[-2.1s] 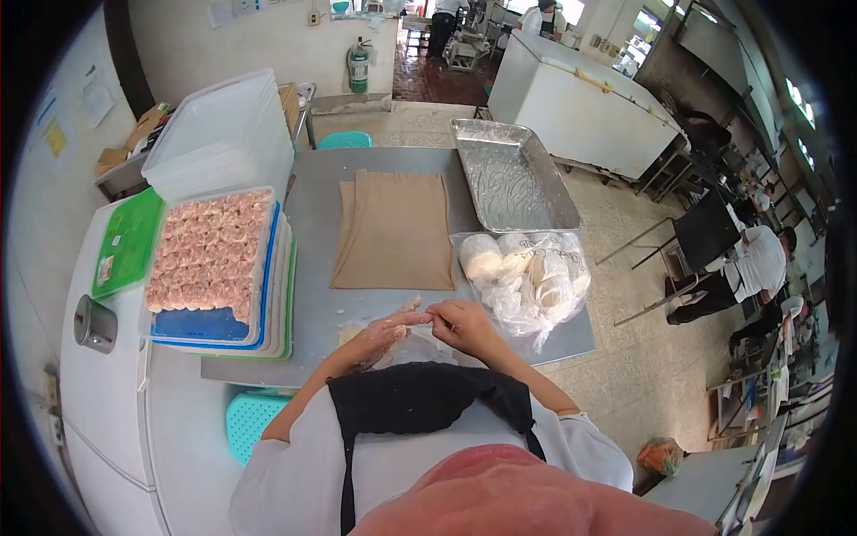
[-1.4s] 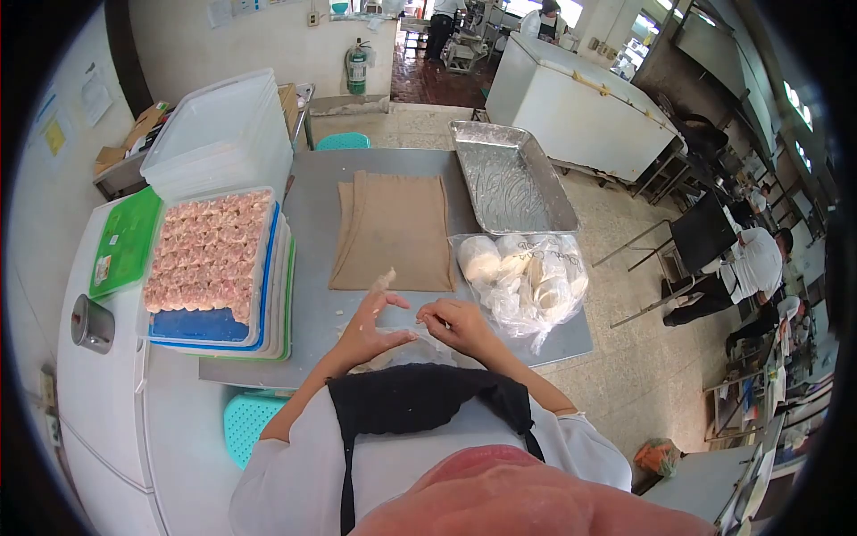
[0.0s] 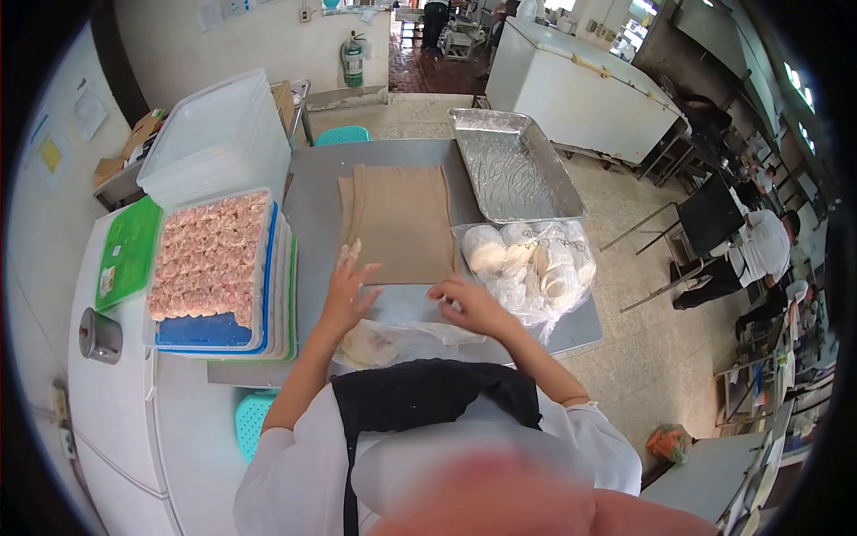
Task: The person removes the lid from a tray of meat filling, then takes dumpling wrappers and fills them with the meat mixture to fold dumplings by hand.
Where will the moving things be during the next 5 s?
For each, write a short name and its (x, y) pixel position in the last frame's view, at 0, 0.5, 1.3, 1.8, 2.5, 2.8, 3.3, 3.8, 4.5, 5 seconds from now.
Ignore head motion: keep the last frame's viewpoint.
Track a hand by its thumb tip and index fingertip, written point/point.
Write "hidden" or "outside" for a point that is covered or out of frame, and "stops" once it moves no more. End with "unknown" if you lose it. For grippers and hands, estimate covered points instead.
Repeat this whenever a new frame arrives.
left hand: (379, 289)/(378, 261) (352, 278)/(352, 263) (330, 284)/(334, 276) (342, 292)/(339, 278) (331, 283)/(331, 277) (329, 291)/(329, 285) (352, 336)/(337, 299) (368, 396)/(360, 349) (396, 495)/(352, 456) (260, 448)/(207, 391)
right hand: (439, 307)/(433, 298) (494, 245)/(503, 222) (509, 217)/(525, 200) (511, 225)/(519, 213) (433, 281)/(431, 268) (439, 293)/(439, 282) (441, 303)/(443, 295) (428, 384)/(428, 344) (431, 487)/(425, 463) (273, 424)/(264, 412)

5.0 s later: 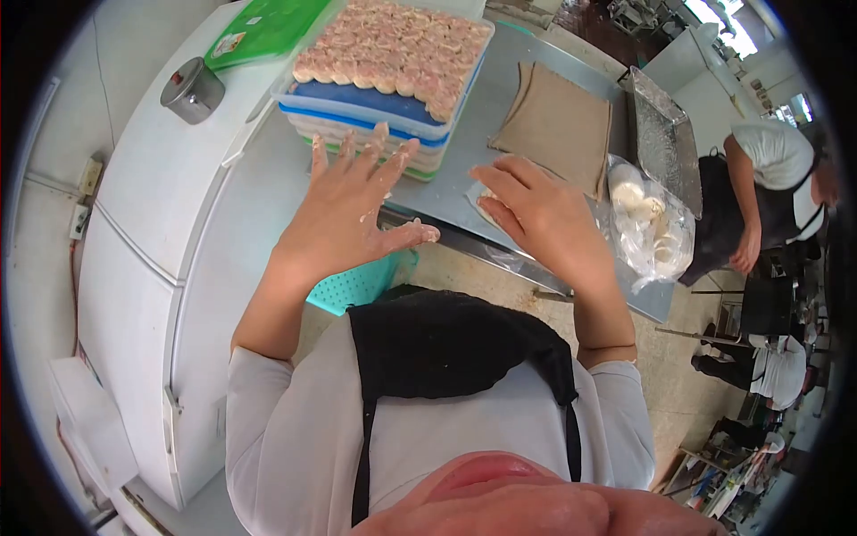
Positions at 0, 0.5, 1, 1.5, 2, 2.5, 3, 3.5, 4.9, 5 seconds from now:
left hand: (430, 229)/(401, 136) (486, 160)/(492, 82) (554, 148)/(571, 104) (520, 110)/(526, 59) (524, 122)/(523, 71) (522, 123)/(523, 73) (525, 127)/(524, 80) (540, 161)/(553, 140) (527, 245)/(534, 230) (521, 234)/(528, 221)
right hand: (487, 201)/(490, 182) (524, 131)/(521, 110) (607, 149)/(606, 133) (643, 167)/(643, 164) (647, 166)/(644, 159) (593, 190)/(594, 176) (588, 194)/(598, 170) (585, 264)/(590, 254) (607, 275)/(607, 257) (586, 258)/(586, 236)

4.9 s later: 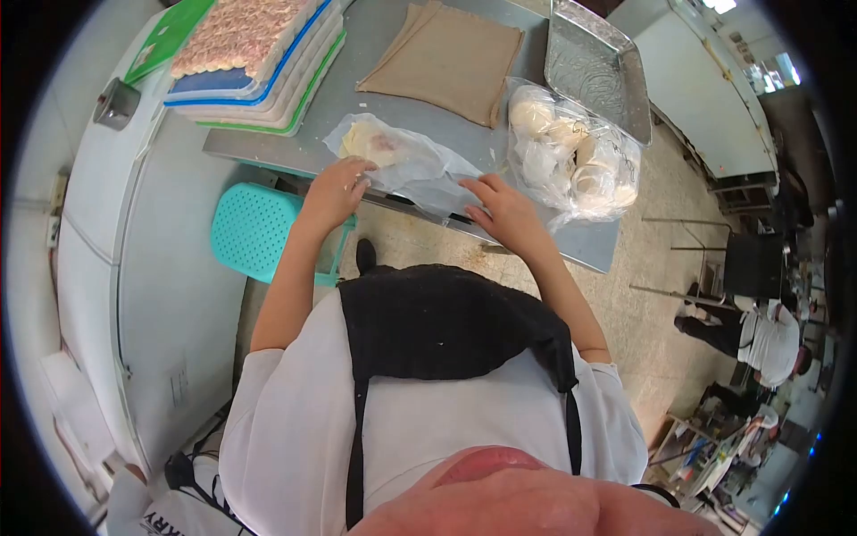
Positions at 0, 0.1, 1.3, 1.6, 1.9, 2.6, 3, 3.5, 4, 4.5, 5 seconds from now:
empty metal tray: (595, 70) (595, 70) (595, 70) (595, 70) (595, 70) (595, 70) (595, 70) (592, 66) (573, 23) outside outside
left hand: (364, 180)/(371, 163) (355, 169)/(364, 154) (417, 176)/(423, 156) (413, 168)/(420, 147) (366, 124)/(369, 91) (361, 103)/(370, 76) (509, 67)/(507, 61) (548, 79)/(530, 66) outside outside outside
right hand: (471, 205)/(467, 182) (443, 187)/(438, 161) (520, 196)/(523, 191) (514, 197)/(521, 192) (470, 163)/(475, 154) (588, 98)/(595, 85) (639, 130)/(659, 125) (641, 133)/(641, 135) (652, 93)/(649, 89) outside outside

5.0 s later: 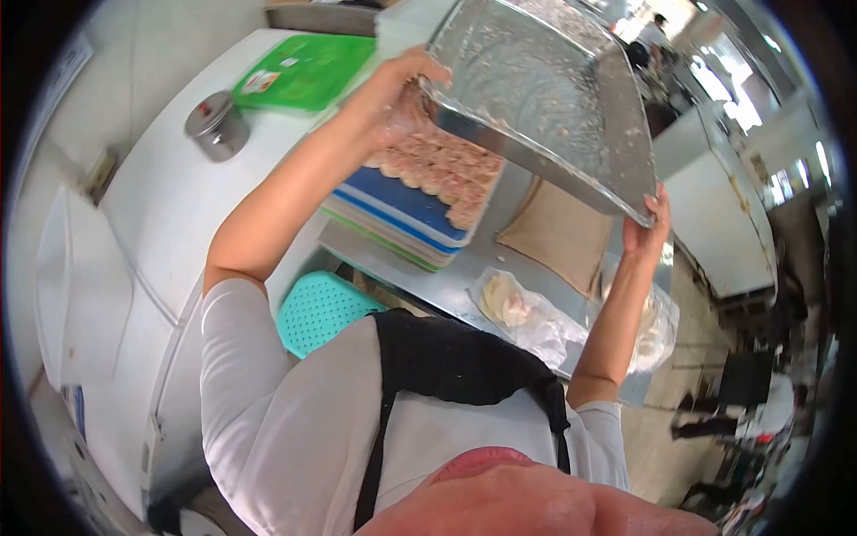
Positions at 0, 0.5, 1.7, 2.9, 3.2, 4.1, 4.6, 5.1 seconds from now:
empty metal tray: (538, 100) (274, 38) (139, 161) (144, 170) stops
left hand: (438, 62)/(435, 60) (140, 121)/(176, 80) (106, 214)/(104, 212) (172, 180)/(161, 168) (226, 154)/(194, 138) (518, 312)/(538, 313) (507, 281)/(516, 277) (519, 262)/(524, 253)
right hand: (646, 193)/(650, 172) (491, 8)/outside (539, 133)/(541, 126) (576, 211)/(580, 197) (583, 230)/(589, 218) (564, 328)/(584, 319) (526, 302)/(532, 300) (528, 283)/(537, 283)

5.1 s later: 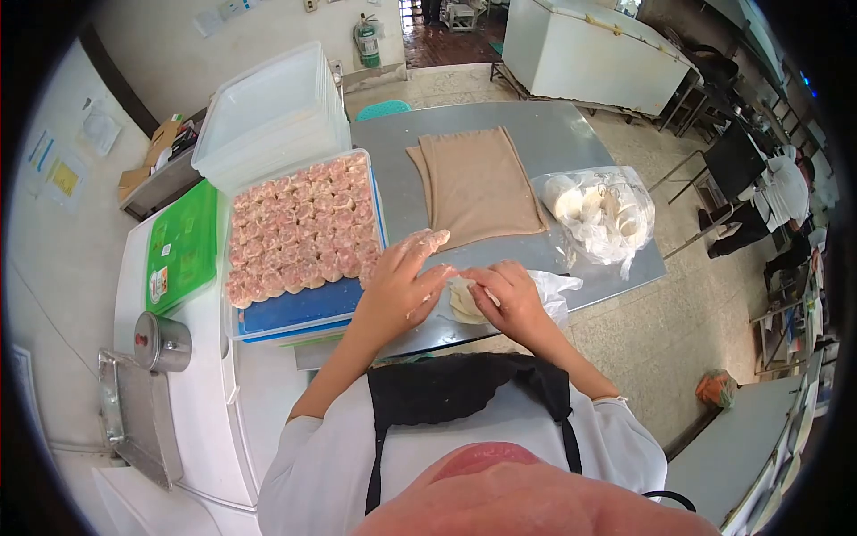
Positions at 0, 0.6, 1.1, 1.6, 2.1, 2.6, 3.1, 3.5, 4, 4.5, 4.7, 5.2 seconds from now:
thin clear plastic sheet: (538, 292) (538, 292) (538, 292) (538, 292) (538, 292) (509, 285) (492, 289) (492, 289) (492, 289) (511, 296) (512, 297) (515, 286)
dark-handled knife: hidden hidden hidden hidden hidden (518, 282) (515, 279) (532, 280) (552, 281) (542, 289) (536, 291) (568, 273)
left hand: (443, 282)/(440, 272) (433, 276)/(430, 269) (371, 283)/(363, 267) (343, 286)/(335, 271) (343, 274)/(328, 250) (337, 268)/(327, 249) (336, 267)/(328, 249) (332, 269)/(324, 251) (326, 268)/(320, 253) (478, 306)/(491, 288) (477, 308)/(485, 284) (478, 310)/(477, 272)
right hand: (465, 291)/(472, 286) (466, 291)/(464, 275) (447, 292)/(451, 287) (415, 309)/(395, 293) (533, 274)/(539, 253) (528, 253)/(523, 239) (530, 275)/(527, 271) (537, 280)/(530, 273) (547, 281)/(539, 276) (529, 292)/(527, 287) (531, 292)/(531, 288) (582, 273)/(581, 272)

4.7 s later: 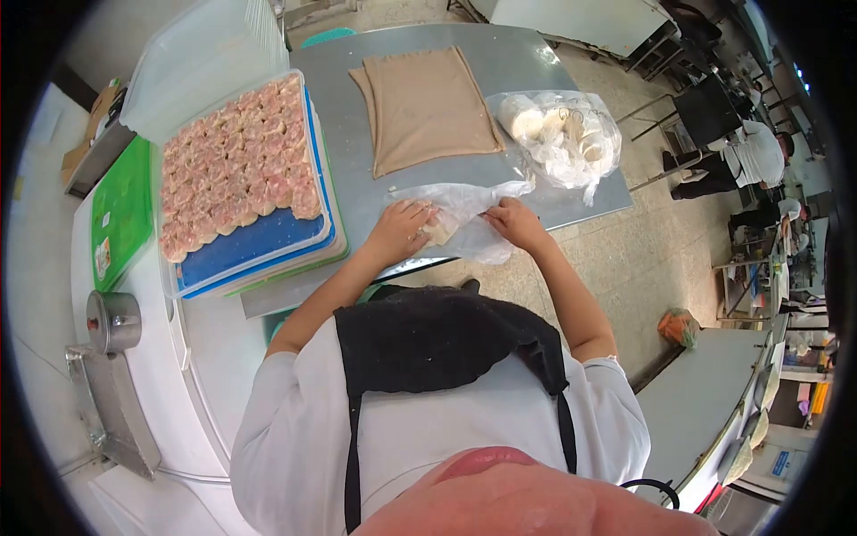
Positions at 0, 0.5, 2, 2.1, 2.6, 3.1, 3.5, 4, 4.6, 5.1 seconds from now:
thin clear plastic sheet: (466, 218) (468, 206) (440, 217) stops
dark-handled knife: (493, 213) (528, 194) (297, 178) (287, 193) (316, 178) (304, 215) (301, 194) (328, 176) (327, 159) (456, 94)
left hand: (428, 233)/(435, 206) (429, 235)/(426, 193) (156, 209)/(136, 200) (156, 208)/(136, 199) (162, 210)/(143, 199) (165, 208)/(145, 199) (166, 210)/(144, 199) (161, 209)/(144, 198) stops
right hand: (487, 215)/(487, 210) (543, 195)/(543, 194) (350, 156)/(326, 142) (350, 168)/(316, 158) (369, 158)/(351, 150) (365, 194)/(340, 183) (358, 168)/(349, 158) (381, 148)/(360, 139) (382, 139)/(362, 129) (477, 106)/(466, 92)

